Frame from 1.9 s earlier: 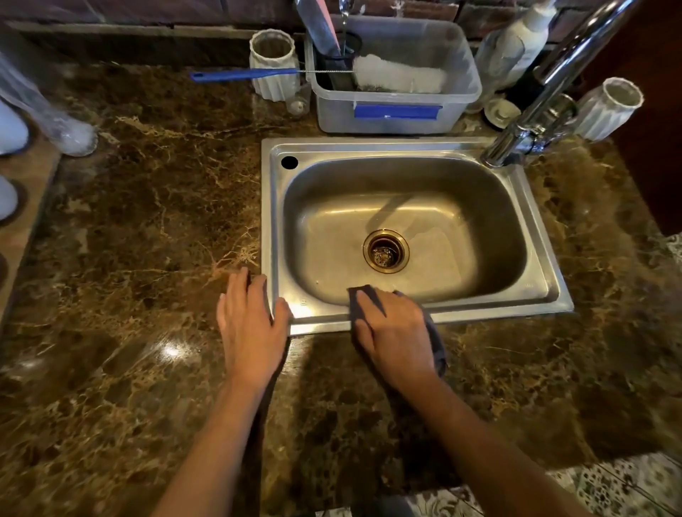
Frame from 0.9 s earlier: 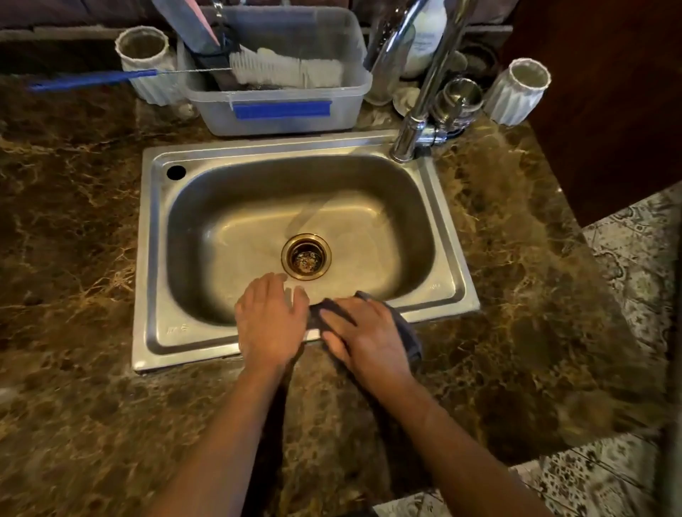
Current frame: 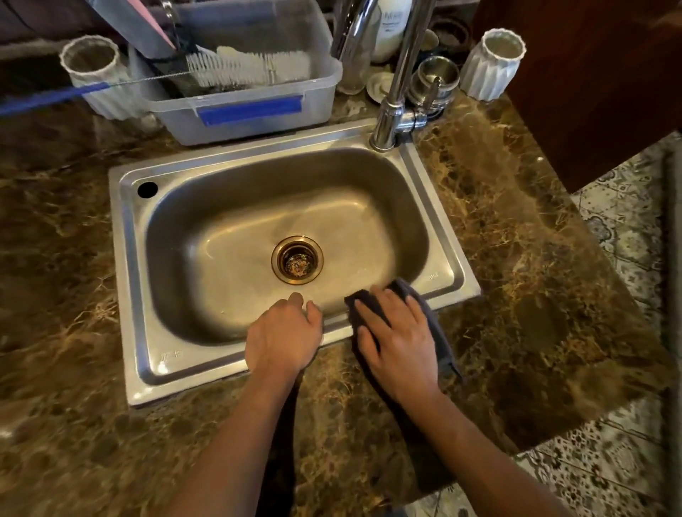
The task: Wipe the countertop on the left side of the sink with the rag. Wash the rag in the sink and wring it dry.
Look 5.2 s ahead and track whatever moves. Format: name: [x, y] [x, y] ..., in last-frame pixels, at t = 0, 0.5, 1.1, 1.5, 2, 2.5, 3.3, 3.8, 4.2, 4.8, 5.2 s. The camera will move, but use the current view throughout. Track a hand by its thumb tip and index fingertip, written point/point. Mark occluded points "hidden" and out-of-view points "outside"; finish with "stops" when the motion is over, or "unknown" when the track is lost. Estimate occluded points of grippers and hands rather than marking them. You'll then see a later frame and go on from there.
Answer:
dark blue-gray rag: [403, 323] [418, 317] [478, 299] [450, 226] [433, 185] [455, 226] [449, 202] [460, 198] [463, 200] [469, 201] [415, 197]
left hand: [309, 298]/[303, 307] [311, 300]/[304, 301] [413, 261]/[407, 273] [410, 259]/[402, 272] [411, 259]/[407, 274] [410, 258]/[407, 275] [400, 254]/[395, 253] [458, 72]/[436, 66] [471, 76]/[443, 65] [463, 108]/[444, 97] [369, 196]/[379, 187]
right hand: [368, 322]/[364, 302] [385, 313]/[382, 291] [443, 297]/[432, 274] [420, 222]/[411, 202] [407, 183]/[398, 163] [425, 225]/[418, 197] [423, 198]/[420, 170] [427, 193]/[420, 171] [420, 202]/[420, 176] [427, 194]/[422, 173] [409, 166]/[401, 146]

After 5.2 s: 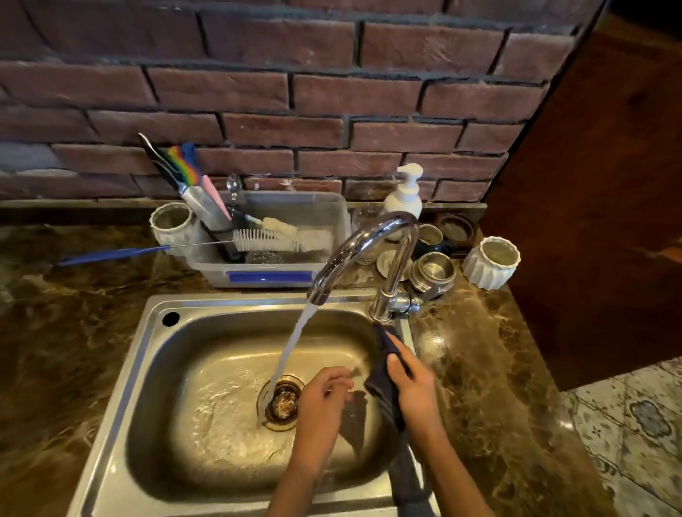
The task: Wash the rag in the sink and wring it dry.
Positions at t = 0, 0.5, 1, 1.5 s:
dark blue-gray rag: [388, 389] [307, 404] [292, 403] [300, 390]
left hand: [343, 379]/[354, 372] [297, 371]/[300, 365] [287, 367]/[284, 356] [282, 352]/[281, 376]
right hand: [387, 356]/[382, 336] [307, 365]/[295, 367] [295, 368]/[283, 383] [308, 336]/[295, 345]

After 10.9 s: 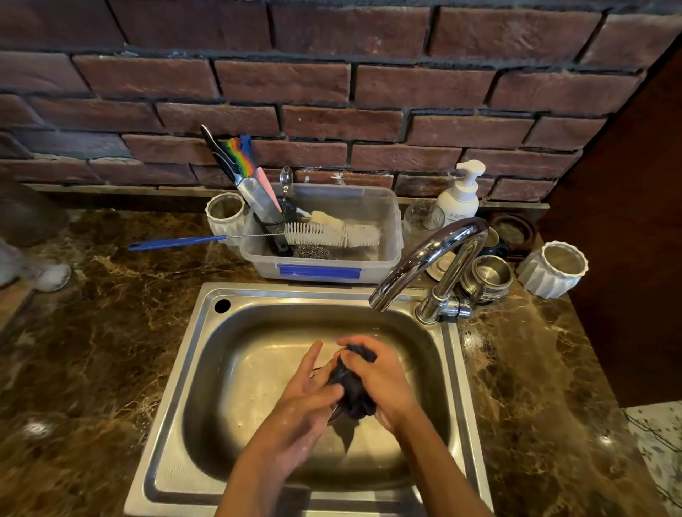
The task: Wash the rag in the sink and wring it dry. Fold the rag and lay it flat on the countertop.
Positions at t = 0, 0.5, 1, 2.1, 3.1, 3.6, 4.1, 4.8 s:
dark blue-gray rag: hidden hidden hidden hidden [297, 436] outside outside outside

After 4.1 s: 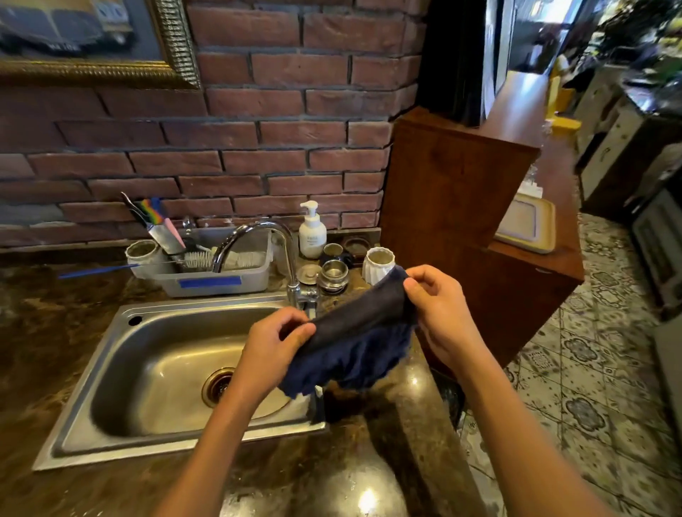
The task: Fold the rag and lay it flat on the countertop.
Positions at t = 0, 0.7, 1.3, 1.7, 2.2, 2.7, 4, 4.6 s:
dark blue-gray rag: [352, 341] [365, 369] [352, 418] [357, 465] [357, 463] [360, 469] [352, 421] [359, 454]
left hand: [311, 326]/[313, 328] [291, 347]/[291, 355] [281, 504]/[287, 501] outside [339, 465]/[328, 426] [283, 393]/[272, 385] [269, 360]/[271, 356] [272, 492]/[279, 482]
right hand: [402, 279]/[395, 281] [429, 298]/[428, 305] [440, 430]/[439, 448] outside [372, 437]/[372, 406] [393, 375]/[397, 360] [400, 334]/[408, 340] [449, 453]/[443, 448]

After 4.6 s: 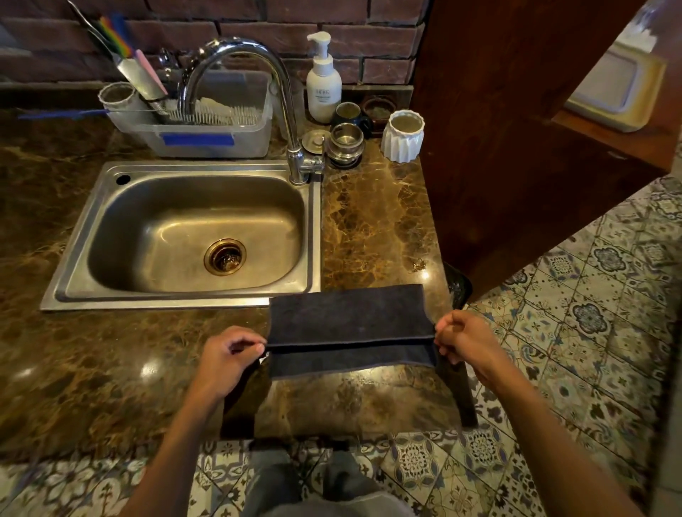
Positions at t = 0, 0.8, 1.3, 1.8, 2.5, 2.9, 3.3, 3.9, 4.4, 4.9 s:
dark blue-gray rag: [350, 330] [347, 331] [354, 320] [358, 321] [361, 316] [362, 316] [358, 275] [359, 310] [359, 311] [354, 309]
left hand: [260, 352]/[266, 345] [328, 333]/[322, 297] [351, 359]/[314, 336] [367, 379]/[357, 336] [330, 237]/[324, 226] [335, 237]/[334, 236] [322, 206]/[326, 192] [324, 335]/[324, 332] [337, 323]/[336, 310] [346, 315]/[334, 285]
right hand: [444, 339]/[440, 334] [364, 318]/[371, 295] [362, 295]/[356, 270] [349, 289]/[355, 260] [386, 243]/[394, 230] [387, 240]/[394, 240] [393, 206]/[391, 203] [402, 329]/[400, 325] [393, 317]/[387, 303] [367, 308]/[375, 282]

